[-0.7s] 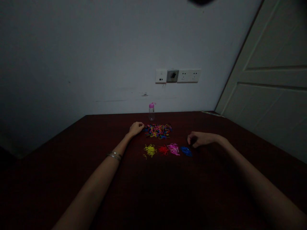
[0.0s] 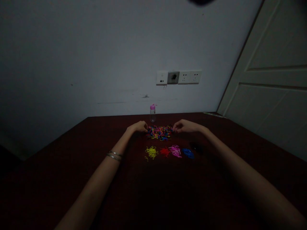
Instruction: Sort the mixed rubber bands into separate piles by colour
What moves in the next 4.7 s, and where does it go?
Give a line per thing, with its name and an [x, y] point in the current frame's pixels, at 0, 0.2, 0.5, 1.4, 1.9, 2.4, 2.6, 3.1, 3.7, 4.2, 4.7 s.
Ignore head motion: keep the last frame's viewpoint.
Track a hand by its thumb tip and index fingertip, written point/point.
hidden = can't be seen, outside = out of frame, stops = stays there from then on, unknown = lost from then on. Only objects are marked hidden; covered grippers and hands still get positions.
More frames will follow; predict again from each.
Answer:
blue rubber band: hidden hidden hidden [166, 135] [183, 140] [183, 142] [184, 142] [182, 148] hidden hidden hidden
left hand: [147, 132]/[149, 131] [150, 130]/[152, 129] [157, 131]/[159, 131] [159, 130]/[162, 131] [162, 136]/[164, 137] [162, 138]/[164, 139] [161, 137]/[162, 139] [161, 137]/[163, 138] [161, 137]/[163, 138] [160, 136]/[160, 137] [161, 131]/[162, 132]
right hand: [178, 133]/[174, 133] [171, 136]/[166, 136] [168, 137]/[164, 137] [171, 135]/[168, 136] [187, 138]/[184, 140] [186, 142]/[179, 140] [185, 142]/[179, 140] [185, 147]/[181, 149] [186, 146]/[183, 147] [186, 144]/[183, 146] [175, 133]/[170, 131]

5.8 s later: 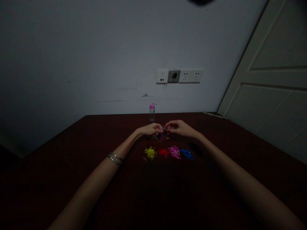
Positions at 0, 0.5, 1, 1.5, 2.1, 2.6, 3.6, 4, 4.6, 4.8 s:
dark rubber band: [164, 129] [166, 130] [180, 137] [184, 147] hidden hidden hidden hidden hidden hidden
left hand: [163, 132]/[162, 133] [164, 133]/[163, 133] [162, 134]/[163, 133] [167, 140]/[167, 140] [169, 139]/[170, 140] [157, 133]/[158, 133] [158, 139]/[159, 141] [165, 140]/[162, 141] stops
right hand: [169, 131]/[165, 129] [168, 130]/[167, 131] [184, 137]/[182, 138] [187, 150]/[186, 149] [186, 147]/[185, 146] [181, 140]/[177, 140] [184, 138]/[183, 138] [197, 144]/[196, 144] [194, 141]/[194, 140] [194, 139]/[193, 138]

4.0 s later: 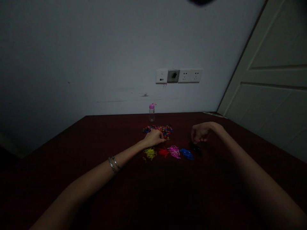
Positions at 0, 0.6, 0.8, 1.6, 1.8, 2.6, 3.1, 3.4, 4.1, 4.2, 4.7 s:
blue rubber band: hidden hidden hidden hidden hidden hidden [173, 130] [174, 131] [186, 147] [184, 146] [183, 152]
left hand: [165, 140]/[162, 141] [164, 143]/[163, 142] [165, 143]/[164, 142] [188, 134]/[187, 137] [172, 122]/[172, 126] [143, 121]/[144, 124] stops
right hand: [197, 144]/[196, 144] [194, 140]/[193, 140] [194, 138]/[193, 138] [198, 131]/[197, 132] [196, 130]/[194, 131] [173, 132]/[173, 131] [173, 132]/[173, 132] [176, 132]/[175, 133] [191, 148]/[188, 148] [190, 148]/[185, 148] [190, 148]/[182, 153]

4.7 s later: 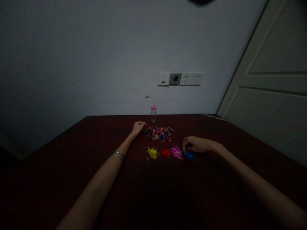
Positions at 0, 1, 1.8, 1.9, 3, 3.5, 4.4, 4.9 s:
left hand: [146, 122]/[147, 126] [147, 135]/[147, 135] [149, 137]/[150, 138] [152, 136]/[153, 137] [142, 120]/[143, 120] [138, 122]/[140, 124] stops
right hand: [192, 149]/[184, 154] [187, 131]/[184, 132] [187, 132]/[184, 131] [187, 132]/[184, 131] [187, 131]/[185, 132] [178, 132]/[176, 129] [175, 131]/[172, 129] [180, 132]/[176, 133]

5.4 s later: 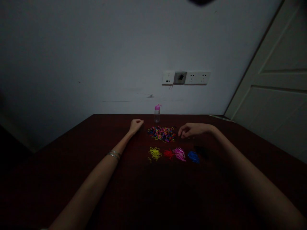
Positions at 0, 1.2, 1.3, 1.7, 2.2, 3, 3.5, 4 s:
left hand: [144, 121]/[144, 124] [153, 139]/[155, 140] [155, 140]/[156, 141] [151, 140]/[153, 140] [148, 137]/[151, 138] [151, 137]/[153, 138] [151, 139]/[153, 140] [155, 135]/[154, 139]
right hand: [184, 138]/[179, 138] [186, 127]/[183, 128] [183, 129]/[180, 129] [171, 141]/[167, 141] [169, 142]/[168, 143] [165, 140]/[161, 140] [163, 140]/[160, 139] [163, 138]/[163, 139]

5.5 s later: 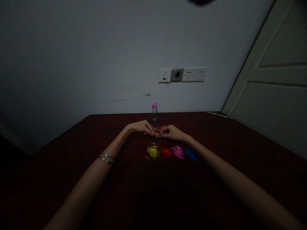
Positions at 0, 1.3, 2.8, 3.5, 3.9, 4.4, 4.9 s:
blue rubber band: [157, 139] [185, 146] [190, 147] hidden hidden hidden hidden
blue rubber band: hidden hidden hidden [163, 139] [177, 141] [186, 146] hidden
left hand: [153, 135]/[154, 136] [154, 128]/[152, 132] [158, 132]/[159, 133] [160, 137]/[161, 139] [174, 140]/[176, 142] [183, 142]/[183, 143] [145, 118]/[145, 122]
right hand: [162, 136]/[160, 136] [189, 145]/[187, 146] [189, 140]/[187, 142] [190, 138]/[187, 140] [192, 136]/[188, 138] [193, 136]/[188, 137] [192, 135]/[188, 136]

